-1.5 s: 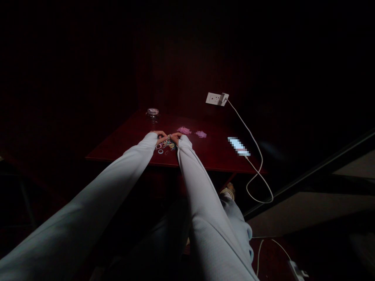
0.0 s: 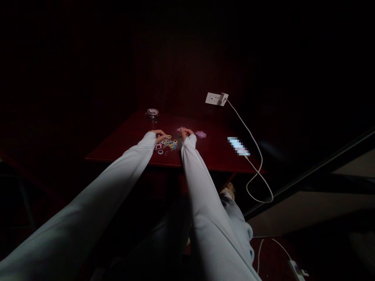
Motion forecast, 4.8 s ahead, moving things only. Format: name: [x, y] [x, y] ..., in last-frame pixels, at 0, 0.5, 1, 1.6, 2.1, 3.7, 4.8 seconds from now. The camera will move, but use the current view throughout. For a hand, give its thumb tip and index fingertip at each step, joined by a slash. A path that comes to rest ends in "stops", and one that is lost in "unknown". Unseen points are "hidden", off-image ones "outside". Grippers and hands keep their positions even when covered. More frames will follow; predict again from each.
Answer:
small dark hair tie: hidden hidden hidden hidden hidden [169, 136] [189, 136]
right hand: [179, 127]/[178, 131] [186, 135]/[186, 137] [187, 134]/[187, 134] [181, 138]/[179, 136] [187, 138]/[185, 136] [171, 134]/[171, 137] [189, 134]/[188, 137]

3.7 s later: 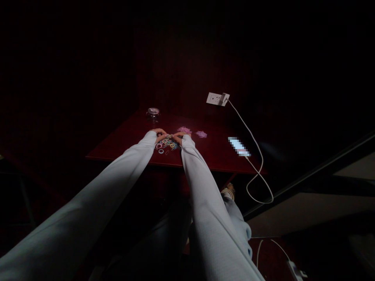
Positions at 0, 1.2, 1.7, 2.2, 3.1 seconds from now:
small dark hair tie: [170, 136] [189, 136] [188, 137] hidden hidden
right hand: [172, 134]/[171, 137] [190, 134]/[188, 137] [190, 135]/[188, 138] unknown

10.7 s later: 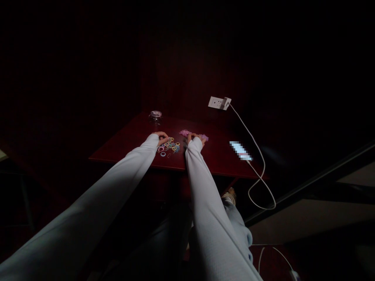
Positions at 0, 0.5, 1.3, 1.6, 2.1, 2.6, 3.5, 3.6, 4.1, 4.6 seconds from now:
right hand: [190, 134]/[187, 136] [168, 140]/[167, 139] stops

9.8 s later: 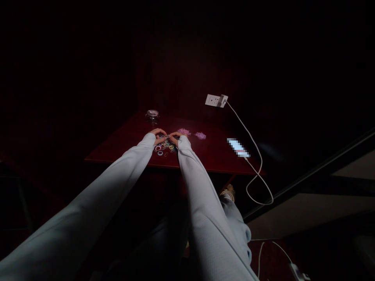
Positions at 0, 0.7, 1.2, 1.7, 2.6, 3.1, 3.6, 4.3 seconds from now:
small dark hair tie: [168, 136] [167, 135] [168, 136] [168, 136] [166, 137] [167, 137] [168, 136] [189, 138]
right hand: [167, 135]/[167, 136] [165, 134]/[167, 137] [166, 137]/[167, 138] [165, 135]/[167, 137] [165, 138]/[166, 139] [166, 138]/[166, 139] [166, 136]/[167, 138] [185, 137]/[186, 139]

